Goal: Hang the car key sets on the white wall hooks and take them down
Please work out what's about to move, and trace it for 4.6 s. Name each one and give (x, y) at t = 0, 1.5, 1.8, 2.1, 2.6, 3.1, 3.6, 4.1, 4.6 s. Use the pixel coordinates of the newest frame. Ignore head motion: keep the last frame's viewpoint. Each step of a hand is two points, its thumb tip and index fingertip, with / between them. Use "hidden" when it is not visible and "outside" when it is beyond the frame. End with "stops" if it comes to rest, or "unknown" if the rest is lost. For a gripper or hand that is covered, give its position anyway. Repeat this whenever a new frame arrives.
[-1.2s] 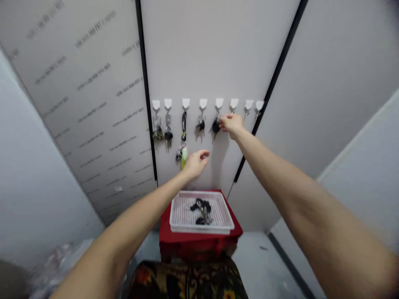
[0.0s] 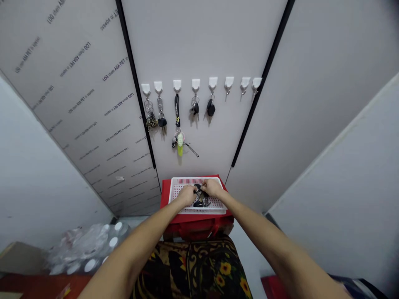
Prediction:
black keys with fob: (201, 190) (236, 107) (228, 100) (225, 106) stops
black-headed keys on ring: (195, 190) (195, 190) (195, 190) (195, 190) (195, 190) (195, 191) (197, 186) (222, 149) (243, 97)
left hand: (194, 196)/(197, 191) (230, 120)/(230, 114) (217, 129)/(217, 122) (209, 147)/(211, 142) (191, 193)/(193, 187) (189, 192)/(192, 192) (198, 188)/(198, 184) (217, 155)/(218, 144) (240, 116)/(242, 100)
right hand: (202, 188)/(202, 187) (240, 94)/(237, 92) (235, 90)/(231, 91) (234, 96)/(232, 95) (203, 195)/(203, 197) (199, 190)/(195, 191) (199, 183)/(199, 184) (226, 142)/(225, 146) (248, 87)/(247, 92)

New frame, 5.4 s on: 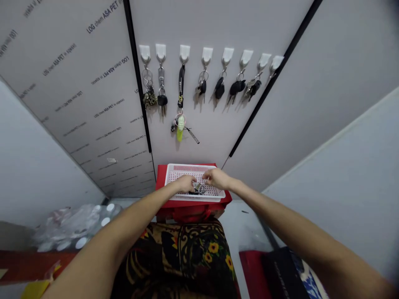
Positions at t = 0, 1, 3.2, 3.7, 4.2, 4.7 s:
brass and silver key bunch: (150, 96) (150, 96) (150, 96) (150, 96) (147, 84) (149, 86)
black keys on metal clip: (162, 98) (162, 98) (162, 98) (162, 98) (162, 98) (159, 88)
long key set with carabiner: (197, 189) (202, 191) (261, 99) (259, 101) stops
left hand: (194, 193)/(197, 183) (200, 195)/(202, 193) (208, 141)/(209, 136) (196, 94)/(168, 31) (145, 83)/(141, 76) (145, 74)/(146, 79)
right hand: (208, 182)/(203, 180) (207, 194)/(204, 191) (252, 113)/(250, 110) (200, 100)/(233, 48) (164, 84)/(166, 82) (157, 70)/(158, 78)

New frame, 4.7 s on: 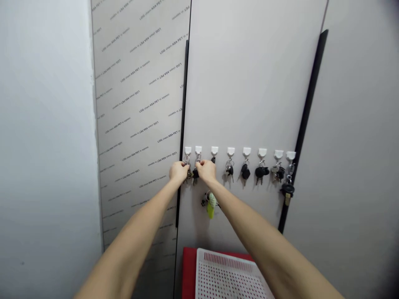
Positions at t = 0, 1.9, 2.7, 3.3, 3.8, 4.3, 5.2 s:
brass and silver key bunch: (188, 170) (210, 289) stops
black keys on metal clip: (196, 172) outside stops
lanyard keys with green charm: (211, 200) (211, 200) (207, 190) (229, 262) (220, 296) stops
small black and silver key set: (229, 169) (229, 169) (230, 164) (237, 241) (235, 287) (242, 297) (242, 297)
black oval key set: (245, 172) (245, 172) (245, 172) (245, 172) (245, 172) (245, 172) (254, 183)
black keys with fob: (261, 172) (261, 172) (261, 172) (261, 172) (261, 172) (261, 172) (263, 188)
left hand: (189, 166)/(187, 167) (209, 228)/(213, 227) (216, 159)/(214, 164) (236, 226)/(236, 237) (225, 264)/(225, 269) (249, 185)/(237, 178) (259, 187)/(257, 188)
right hand: (197, 163)/(196, 167) (228, 232)/(222, 230) (236, 156)/(234, 160) (243, 237)/(239, 241) (249, 298)/(242, 298) (265, 188)/(267, 181) (269, 192)/(266, 187)

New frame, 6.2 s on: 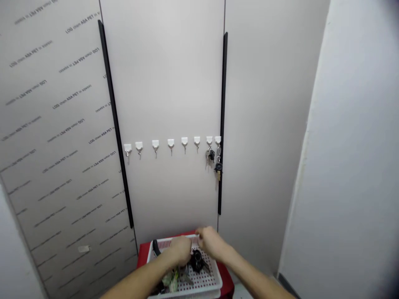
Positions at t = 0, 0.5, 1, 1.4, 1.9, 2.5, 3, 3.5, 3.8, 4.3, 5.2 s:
black-headed keys on ring: (210, 156) (211, 154) (213, 150) (214, 152) (186, 238) (173, 259) hidden hidden hidden hidden hidden
long key set with carabiner: (218, 166) (219, 165) (218, 165) (223, 157) (193, 242) (185, 268) (171, 286) (171, 286) (179, 264) (139, 210) (122, 179)
right hand: (204, 238)/(198, 237) (218, 158)/(219, 156) (219, 157)/(218, 155) (225, 151)/(223, 150) (196, 234)/(192, 232) (184, 245)/(184, 245) (166, 177)/(165, 200) (168, 236)/(177, 240) (182, 251)/(181, 253) (146, 197)/(149, 200) (128, 175)/(134, 174)

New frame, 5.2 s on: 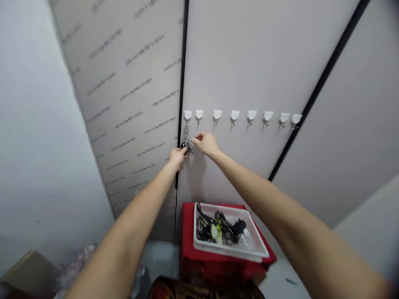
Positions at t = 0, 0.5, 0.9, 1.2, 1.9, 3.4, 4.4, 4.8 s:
black keys with fob: (239, 227) (239, 227) (239, 227) (239, 227) (239, 227) (239, 225) (221, 194) (215, 185)
black-headed keys on ring: hidden (224, 220) (224, 220) (222, 219) (221, 191) (197, 132) stops
left hand: (188, 149)/(187, 153) (195, 192)/(193, 188) (215, 220)/(215, 216) (218, 223)/(218, 219) (221, 197)/(219, 189) (221, 215)/(222, 210) (228, 190)/(230, 194) (218, 179)/(218, 184)
right hand: (192, 142)/(195, 143) (230, 223)/(225, 218) (228, 218)/(224, 217) (227, 219)/(224, 218) (225, 185)/(226, 189) (248, 230)/(236, 224) (235, 197)/(226, 193) (220, 181)/(217, 182)

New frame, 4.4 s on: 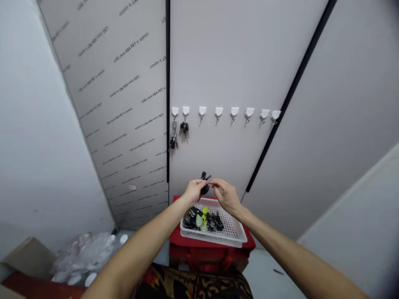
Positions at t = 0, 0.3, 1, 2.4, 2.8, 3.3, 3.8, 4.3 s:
black oval key set: hidden hidden hidden (215, 196) (218, 170) (218, 127) (215, 131) (215, 131)
black keys with fob: (204, 185) (198, 177) (198, 126) (200, 129) stops
left hand: (208, 180)/(211, 185) (199, 170)/(199, 175) (197, 129)/(199, 124) (214, 204)/(216, 197) (218, 173)/(220, 167) (217, 135)/(217, 132) (209, 152)/(207, 147) (206, 208)/(208, 203)
right hand: (214, 187)/(206, 183) (200, 172)/(199, 174) (203, 121)/(202, 124) (219, 190)/(221, 192) (222, 162)/(222, 165) (222, 118)/(220, 121) (224, 137)/(222, 137) (220, 228)/(219, 223)

